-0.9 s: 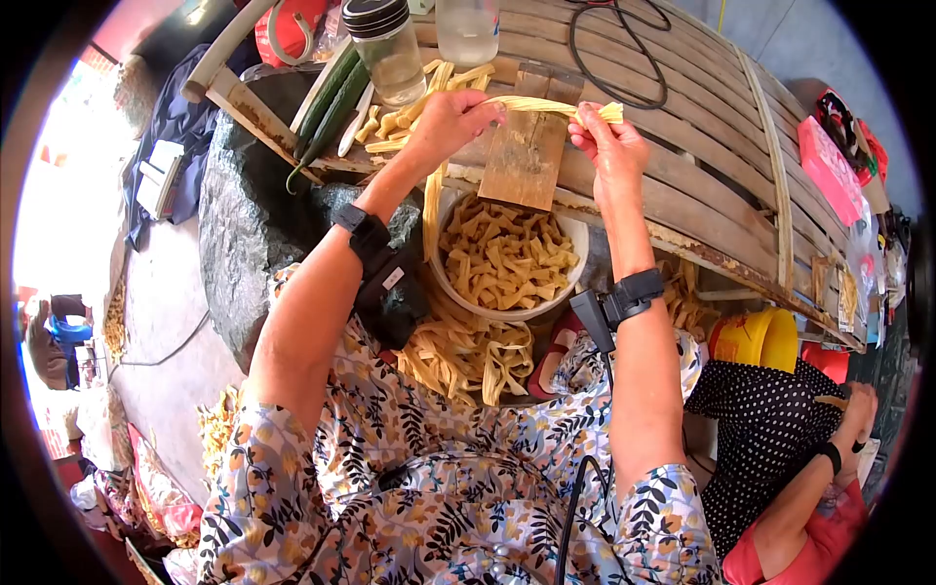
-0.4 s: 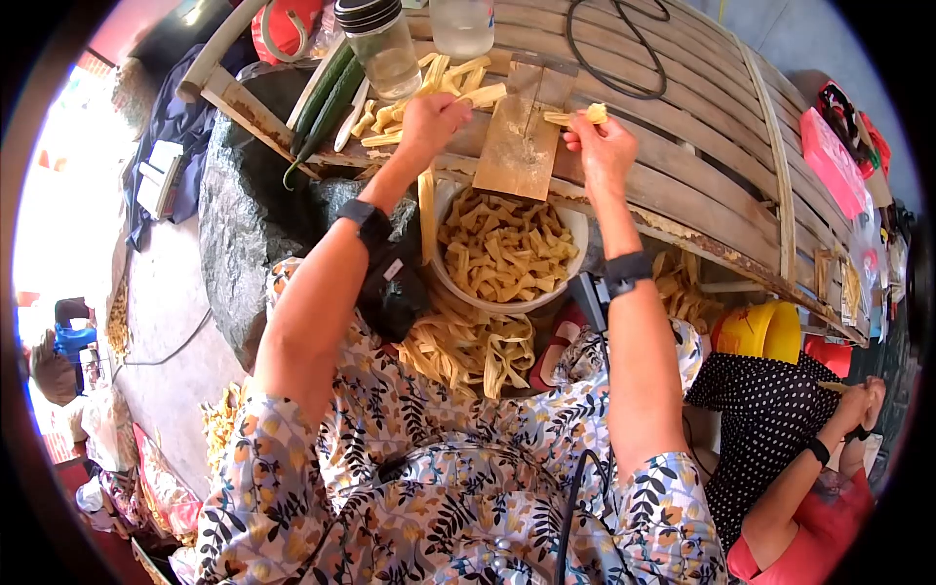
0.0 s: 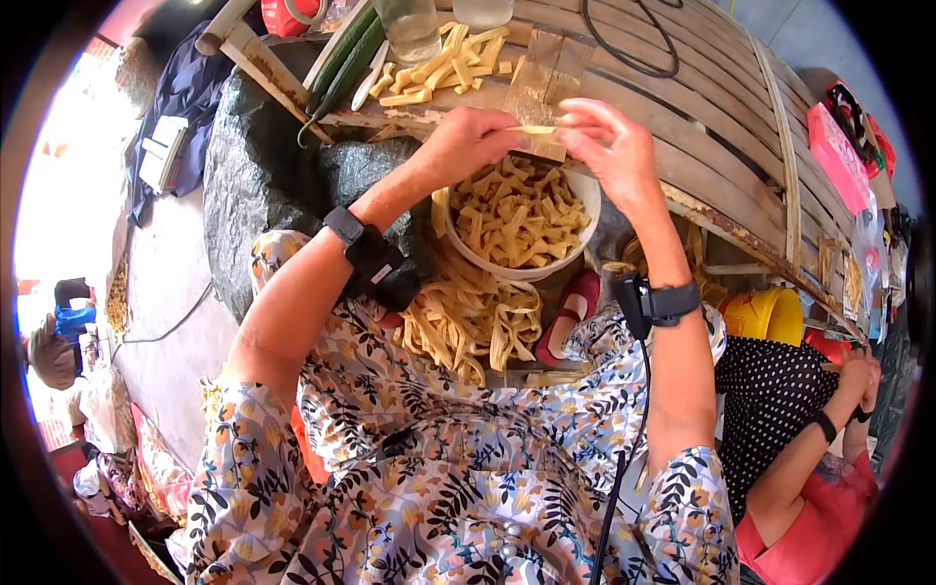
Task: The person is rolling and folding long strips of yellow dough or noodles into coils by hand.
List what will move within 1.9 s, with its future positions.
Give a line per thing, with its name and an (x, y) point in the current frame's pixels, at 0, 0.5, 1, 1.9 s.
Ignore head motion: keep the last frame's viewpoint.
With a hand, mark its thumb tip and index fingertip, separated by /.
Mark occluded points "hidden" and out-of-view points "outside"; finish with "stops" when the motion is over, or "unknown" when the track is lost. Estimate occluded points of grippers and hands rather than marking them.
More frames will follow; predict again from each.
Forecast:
long yellow dough strip: (532, 130) (550, 162) (535, 163) (540, 166)
left hand: (521, 137)/(518, 149) (527, 158)/(527, 155) (517, 146)/(520, 166) (525, 155)/(530, 160)
right hand: (566, 133)/(568, 114) (587, 129)/(576, 115) (559, 182)/(513, 185) (525, 162)/(526, 176)

